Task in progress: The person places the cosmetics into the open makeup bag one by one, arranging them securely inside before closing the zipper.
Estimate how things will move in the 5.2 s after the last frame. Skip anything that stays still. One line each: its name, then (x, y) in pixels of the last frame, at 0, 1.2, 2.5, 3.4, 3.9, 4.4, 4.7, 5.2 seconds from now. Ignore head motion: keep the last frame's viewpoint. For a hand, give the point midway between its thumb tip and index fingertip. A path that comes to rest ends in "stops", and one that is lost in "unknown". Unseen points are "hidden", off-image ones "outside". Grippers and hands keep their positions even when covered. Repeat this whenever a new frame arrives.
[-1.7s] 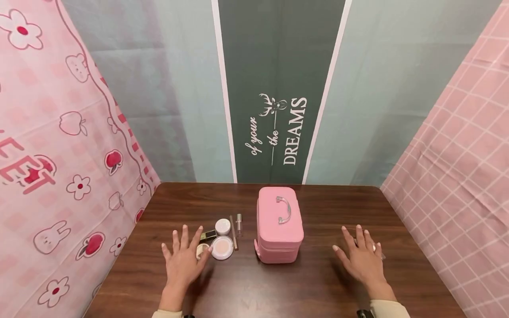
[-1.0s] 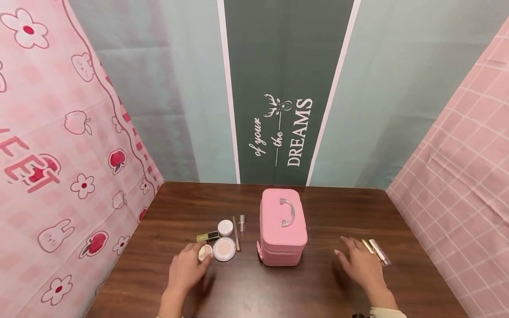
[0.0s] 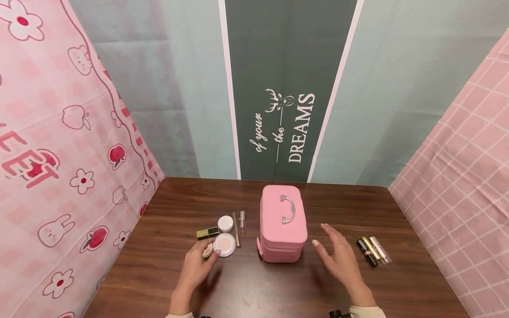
small round concealer palette: (208, 251) (201, 245) (194, 245) stops
right hand: (326, 237) (297, 233) unknown

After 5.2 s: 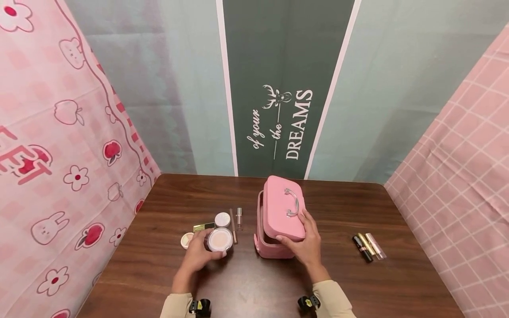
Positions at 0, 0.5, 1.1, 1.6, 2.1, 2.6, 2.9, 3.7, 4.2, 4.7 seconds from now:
pink makeup case: (282, 217) (282, 217) (284, 217) (286, 217) (287, 218) (287, 218) (291, 218) (297, 218) stops
large round powder compact: (220, 240) (222, 237) (228, 232) (234, 228) (241, 225) (244, 222) (245, 220) (253, 214) (261, 214) (266, 209)
left hand: (223, 244) (225, 242) (231, 237) (238, 232) (244, 229) (247, 226) (249, 224) (257, 218) (264, 218) (270, 212)
right hand: (294, 227) (298, 226) (306, 226) (309, 224) (315, 224) (319, 223) (326, 225) (334, 228) (344, 228) (345, 228)

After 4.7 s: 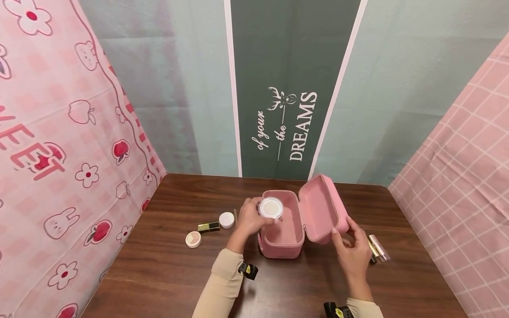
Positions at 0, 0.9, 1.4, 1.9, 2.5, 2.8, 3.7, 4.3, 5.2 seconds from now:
large round powder compact: (270, 208) (278, 206) (285, 204) (286, 204) (287, 209) (285, 215) stops
left hand: (274, 211) (283, 210) (287, 211) (288, 208) (290, 213) (289, 211) (291, 215) (292, 218) (281, 219)

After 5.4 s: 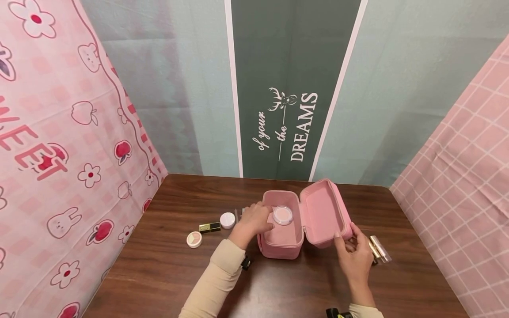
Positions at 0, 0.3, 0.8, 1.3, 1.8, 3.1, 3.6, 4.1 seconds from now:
left hand: (279, 220) (273, 220) (265, 223) (254, 229) (243, 231) (232, 220) stops

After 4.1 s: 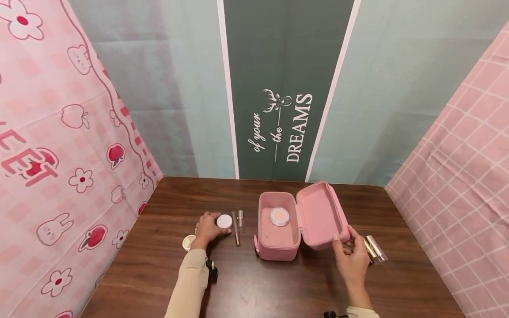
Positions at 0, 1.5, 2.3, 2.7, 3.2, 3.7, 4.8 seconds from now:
small white-lidded jar: (224, 222) (223, 220) (230, 221) (234, 222) (238, 225) (244, 220) (256, 211)
left hand: (230, 225) (228, 224) (236, 225) (240, 225) (244, 229) (250, 225) (262, 214)

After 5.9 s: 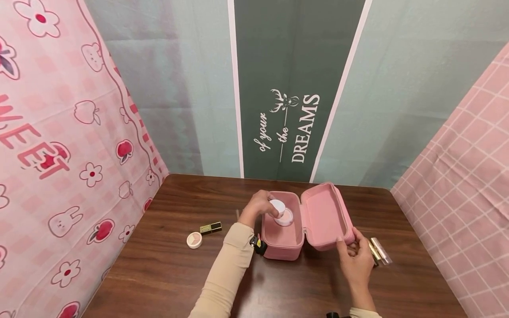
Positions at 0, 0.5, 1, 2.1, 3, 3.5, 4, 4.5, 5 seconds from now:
small white-lidded jar: (277, 208) (282, 211) (289, 214) (293, 222) (289, 232) stops
left hand: (282, 212) (285, 217) (292, 220) (294, 230) (294, 227) (300, 233) (297, 238) (290, 234) (280, 235)

